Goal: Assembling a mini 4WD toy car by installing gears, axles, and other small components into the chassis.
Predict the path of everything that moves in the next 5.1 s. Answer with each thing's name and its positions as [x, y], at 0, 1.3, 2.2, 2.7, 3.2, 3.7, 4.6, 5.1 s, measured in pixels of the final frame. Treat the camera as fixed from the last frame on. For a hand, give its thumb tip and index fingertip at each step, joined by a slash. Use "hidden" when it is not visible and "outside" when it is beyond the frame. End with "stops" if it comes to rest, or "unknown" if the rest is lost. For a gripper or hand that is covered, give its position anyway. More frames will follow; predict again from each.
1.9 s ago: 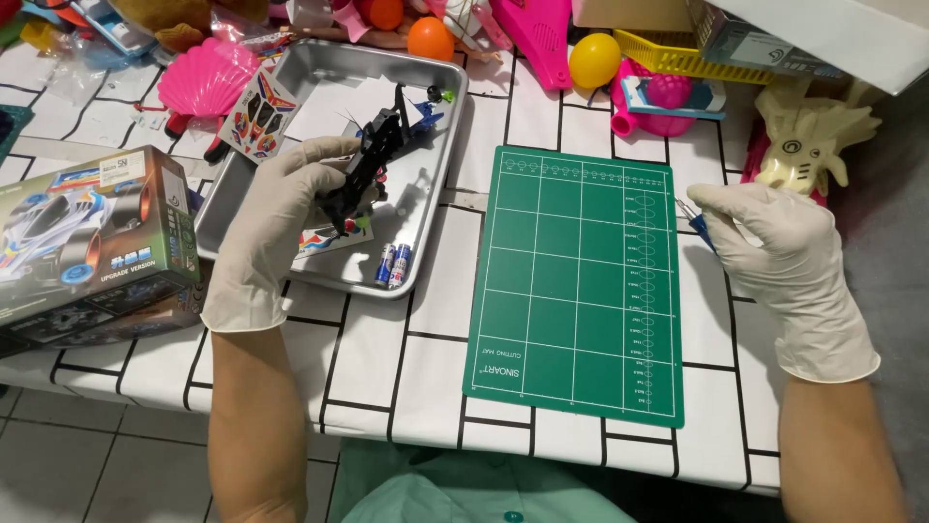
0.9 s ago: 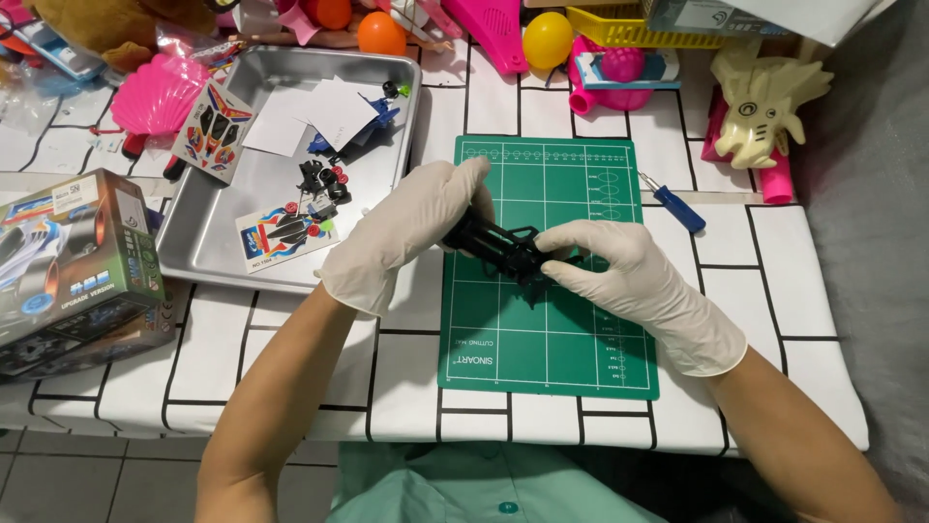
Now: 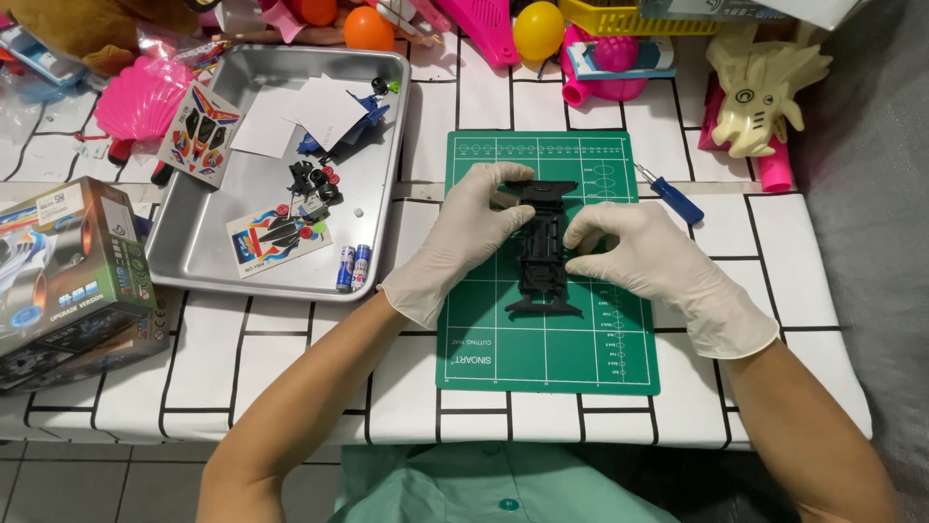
small silver electric motor: [314, 212] [314, 212] hidden hidden hidden [449, 216] [567, 232] [584, 208]
left hand: [530, 211]/[530, 174] [524, 218]/[527, 186] [323, 180]/[310, 170] [316, 223]/[315, 195] [326, 201]/[335, 172] [462, 228]/[483, 205] [456, 202]/[467, 174] [356, 218]/[363, 207]
right hand: [568, 269]/[565, 244] [573, 266]/[562, 251] [591, 218]/[585, 199] [605, 207]/[599, 190] [606, 206]/[600, 190] [577, 229]/[569, 208] [564, 248]/[555, 221] [578, 220]/[567, 194]

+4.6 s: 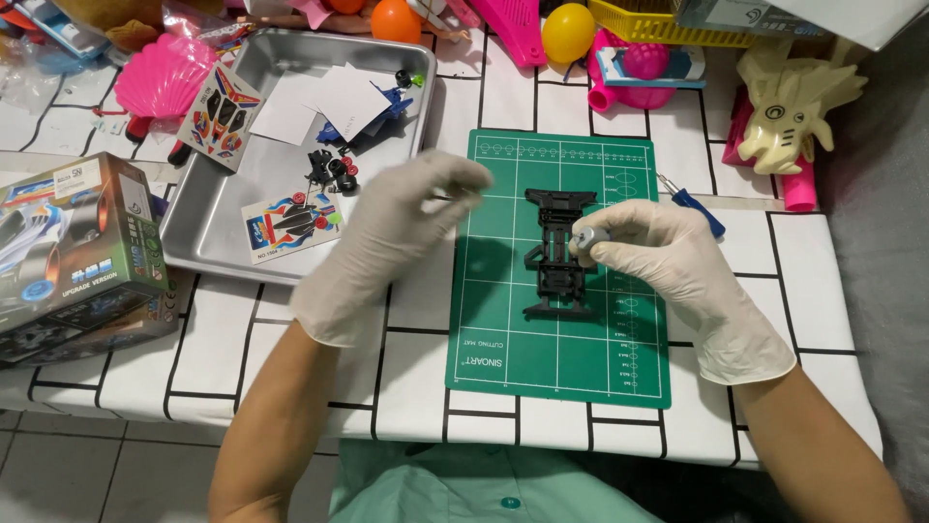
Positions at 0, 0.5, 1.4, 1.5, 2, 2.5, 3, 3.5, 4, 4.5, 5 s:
small silver electric motor: [588, 241] [607, 218] [586, 227] [583, 228] [576, 231] [574, 237] [572, 242] [569, 240] [568, 244] [571, 228] [571, 242]
tiny gray pinion gear: hidden hidden hidden [561, 219] [558, 228] [556, 237] [554, 245] [551, 243] [550, 247] [554, 229] [553, 243]
left hand: [477, 204]/[491, 176] [371, 213]/[380, 202] [561, 216]/[561, 193] [562, 220]/[560, 199] [561, 230]/[559, 207] [563, 239]/[556, 216] [555, 245]/[553, 225] [553, 244]/[550, 225] [550, 251]/[548, 230] [557, 230]/[554, 209] [559, 243]/[558, 209]
right hand: [583, 256]/[576, 228] [600, 230]/[590, 202] [578, 235]/[573, 211] [577, 237]/[570, 213] [571, 238]/[563, 217] [566, 243]/[560, 219] [565, 245]/[562, 223] [561, 244]/[558, 223] [565, 244]/[558, 225] [571, 228]/[564, 206] [570, 245]/[568, 223]

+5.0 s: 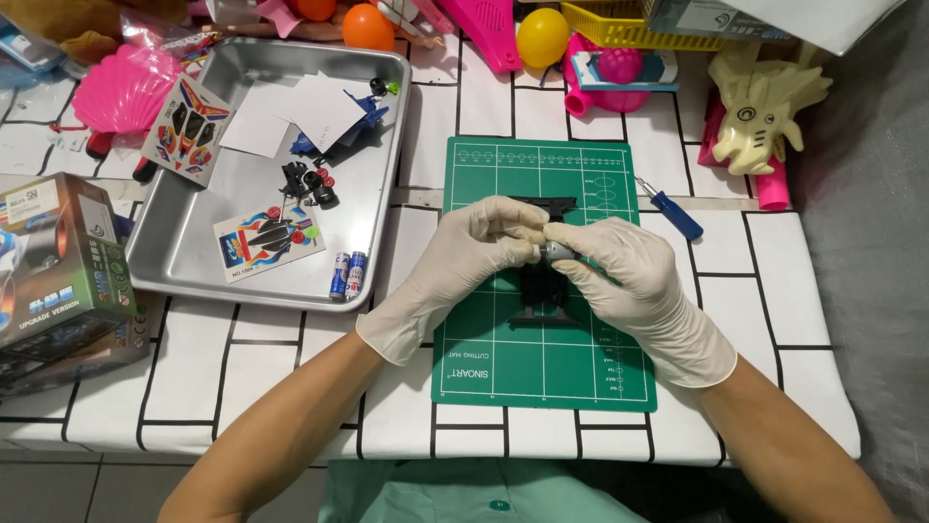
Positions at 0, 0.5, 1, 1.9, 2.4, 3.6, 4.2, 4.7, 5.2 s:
small silver electric motor: [557, 251] [549, 277] [543, 283] [541, 275] [550, 257] [542, 250] [548, 251] [586, 255] [607, 259]
tiny gray pinion gear: [539, 251] hidden hidden hidden hidden hidden hidden [568, 252] [592, 261]
left hand: [545, 252]/[543, 217] [541, 277]/[556, 237] [539, 289]/[549, 251] [543, 281]/[550, 259] [539, 262]/[539, 231] [539, 248]/[532, 229] [535, 252]/[535, 231] [535, 252]/[540, 225] [524, 247]/[521, 218]
right hand: [557, 254]/[554, 233] [542, 277]/[538, 258] [539, 282]/[534, 265] [540, 279]/[529, 257] [537, 271]/[536, 239] [546, 253]/[546, 238] [567, 229]/[551, 224] [585, 263]/[577, 239] [613, 269]/[610, 266]

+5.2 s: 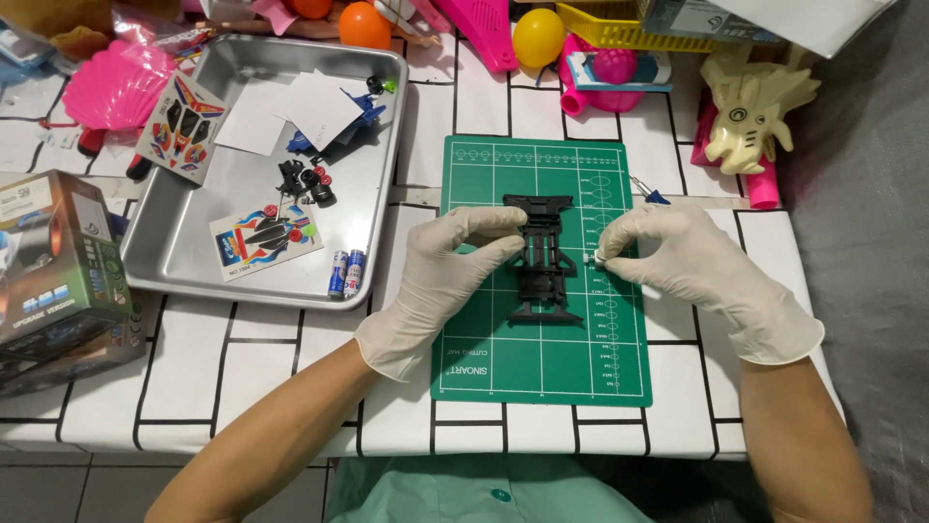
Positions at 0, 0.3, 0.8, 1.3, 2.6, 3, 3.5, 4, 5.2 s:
thin metal axle: hidden hidden hidden hidden hidden hidden hidden [530, 250] [588, 235]
left hand: [522, 245]/[519, 216] [499, 226]/[507, 201] [282, 137]/[284, 121] [277, 172]/[289, 152] [264, 202]/[252, 187] [272, 192]/[268, 183] [325, 178]/[328, 171] [531, 245]/[529, 236] [318, 170]/[309, 158]
right hand: [608, 267]/[606, 264] [606, 273]/[613, 272] [624, 211]/[620, 196] [633, 195]/[628, 186] [638, 192]/[634, 187] [641, 189]/[638, 185] [633, 195]/[631, 191] [592, 252]/[590, 226] [588, 230]/[583, 220]

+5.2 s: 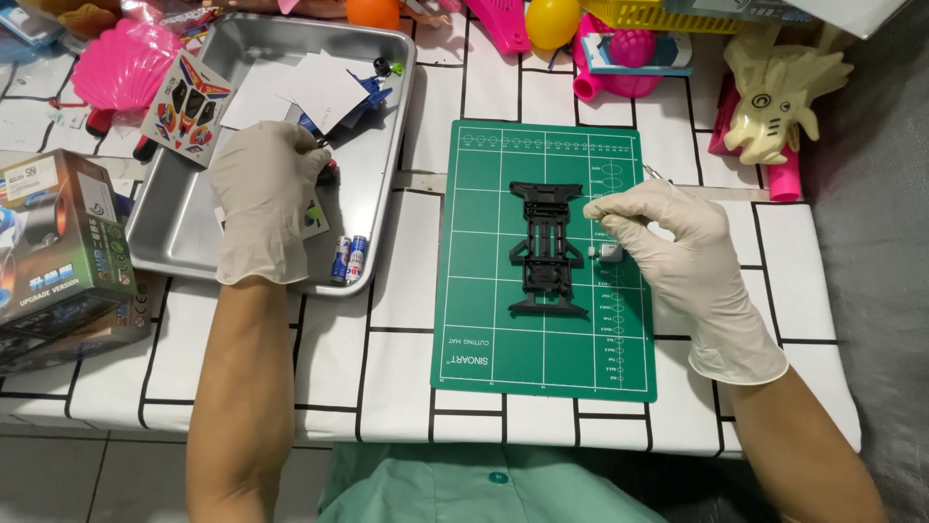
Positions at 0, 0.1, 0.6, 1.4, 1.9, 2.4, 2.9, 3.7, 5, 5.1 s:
thin metal axle: [592, 227] [593, 227] [597, 228] [567, 243] [565, 246] [565, 247] [566, 249] [568, 248] hidden hidden
small black wheel: hidden hidden hidden [544, 234] [552, 241] [551, 243] [553, 245] [555, 249] [547, 255] [547, 255]
left hand: [320, 154]/[312, 142] [320, 156]/[313, 147] [329, 149]/[321, 125] [546, 246]/[557, 210] [552, 254]/[563, 216] [553, 257]/[563, 218] [555, 261]/[565, 219] [558, 262]/[567, 225] stops
right hand: [593, 221]/[587, 211] [593, 223]/[586, 214] [599, 216]/[595, 209] [580, 240]/[572, 242] [579, 242]/[569, 245] [577, 243]/[568, 245] [576, 241]/[565, 256] [574, 248]/[557, 256] [567, 256]/[553, 263] [565, 252]/[550, 258]

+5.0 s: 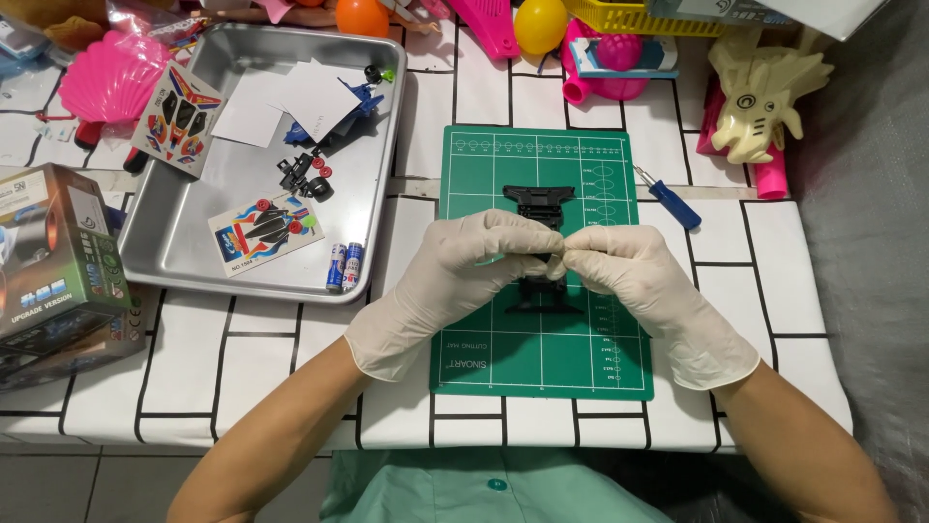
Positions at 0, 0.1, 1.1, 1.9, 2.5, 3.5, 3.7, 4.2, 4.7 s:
small black wheel: [544, 257] [544, 257] [540, 249] [539, 258] hidden [550, 258] [559, 243] stops
small black wheel: [319, 189] [319, 189] [319, 189] [319, 189] [319, 189] [319, 189] [347, 195] [427, 213] [526, 235]
left hand: [553, 263]/[563, 234] [554, 266]/[561, 234] [550, 262]/[558, 228] [546, 264]/[556, 239] [547, 266]/[546, 239] [537, 268]/[544, 212] [398, 170]/[398, 144] [325, 187]/[322, 179] [528, 245]/[528, 185]
right hand: [564, 257]/[550, 265] [561, 253]/[547, 260] [564, 250]/[547, 255] [554, 260]/[543, 272] [563, 253]/[543, 248] [551, 260]/[546, 253] [562, 247]/[554, 241] stops

